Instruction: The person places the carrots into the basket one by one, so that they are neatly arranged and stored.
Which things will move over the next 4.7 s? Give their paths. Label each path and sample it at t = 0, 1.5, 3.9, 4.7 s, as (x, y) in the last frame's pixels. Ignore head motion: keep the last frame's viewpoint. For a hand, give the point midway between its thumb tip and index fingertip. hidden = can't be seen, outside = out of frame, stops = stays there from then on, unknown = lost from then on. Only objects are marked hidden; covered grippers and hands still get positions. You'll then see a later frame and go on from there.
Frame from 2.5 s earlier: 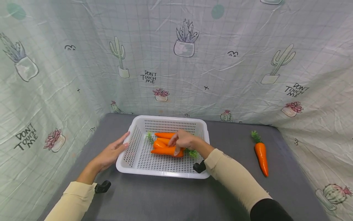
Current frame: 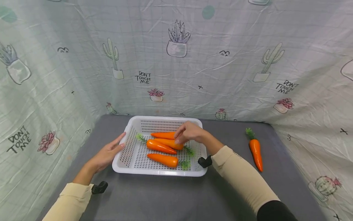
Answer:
orange toy carrot with green leaves: (256, 153) (256, 153) (253, 156) (246, 151)
right hand: (174, 141) (220, 127) (251, 148) (244, 144)

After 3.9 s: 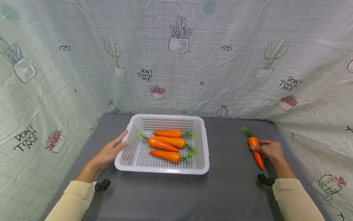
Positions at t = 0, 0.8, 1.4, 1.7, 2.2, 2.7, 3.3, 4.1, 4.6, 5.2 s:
orange toy carrot with green leaves: (256, 152) (249, 147) (246, 145) (245, 145) (239, 145) (233, 146) (225, 146) (215, 147) (207, 147) (197, 148)
right hand: (254, 145) (247, 141) (243, 139) (242, 138) (236, 138) (229, 139) (221, 140) (210, 141) (202, 143) (192, 144)

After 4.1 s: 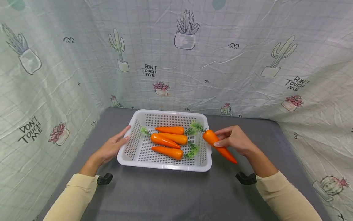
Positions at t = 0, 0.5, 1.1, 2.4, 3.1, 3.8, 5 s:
orange toy carrot with green leaves: (218, 145) (211, 145) (201, 146) (183, 153) (178, 155) (170, 151) (167, 153)
right hand: (214, 139) (205, 141) (195, 142) (174, 149) (168, 153) (161, 150) (160, 152)

